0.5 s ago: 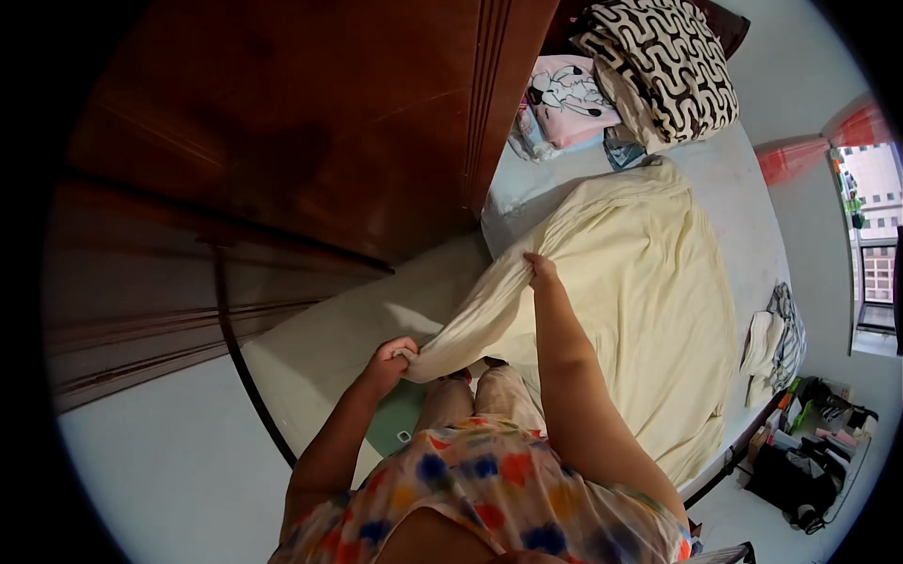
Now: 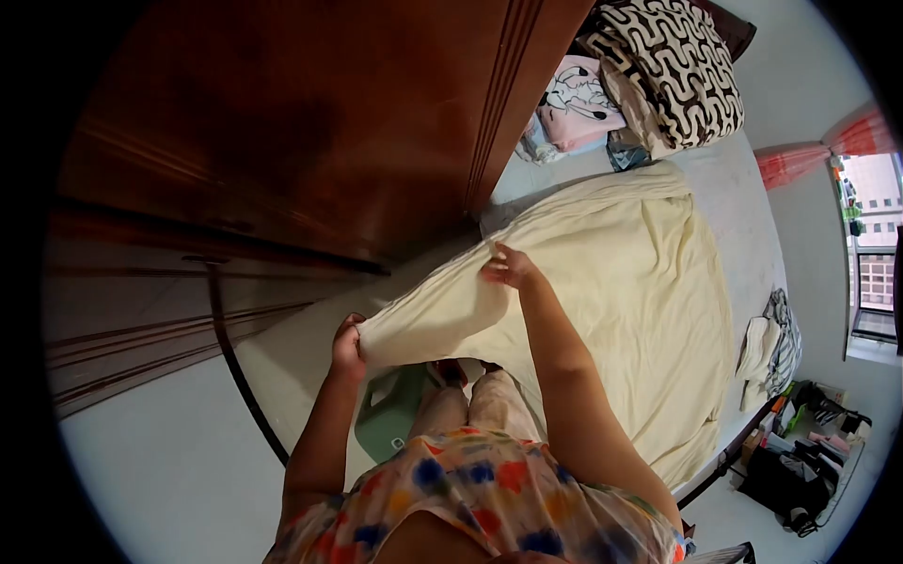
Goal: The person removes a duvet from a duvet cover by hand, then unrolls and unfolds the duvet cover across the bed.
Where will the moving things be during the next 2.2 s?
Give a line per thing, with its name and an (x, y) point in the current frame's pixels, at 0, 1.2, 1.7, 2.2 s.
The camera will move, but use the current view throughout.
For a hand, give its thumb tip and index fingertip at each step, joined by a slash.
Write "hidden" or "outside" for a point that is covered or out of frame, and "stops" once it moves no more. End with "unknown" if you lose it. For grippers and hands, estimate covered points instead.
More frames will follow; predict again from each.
pale yellow duvet cover: (621, 303) (631, 280) (625, 260) (625, 233)
left hand: (361, 331)/(364, 324) (373, 309)/(368, 311) (372, 316)/(362, 320) (389, 288)/(378, 295)
right hand: (495, 240)/(487, 251) (561, 212)/(560, 223) (556, 211)/(554, 217) (549, 155)/(552, 157)

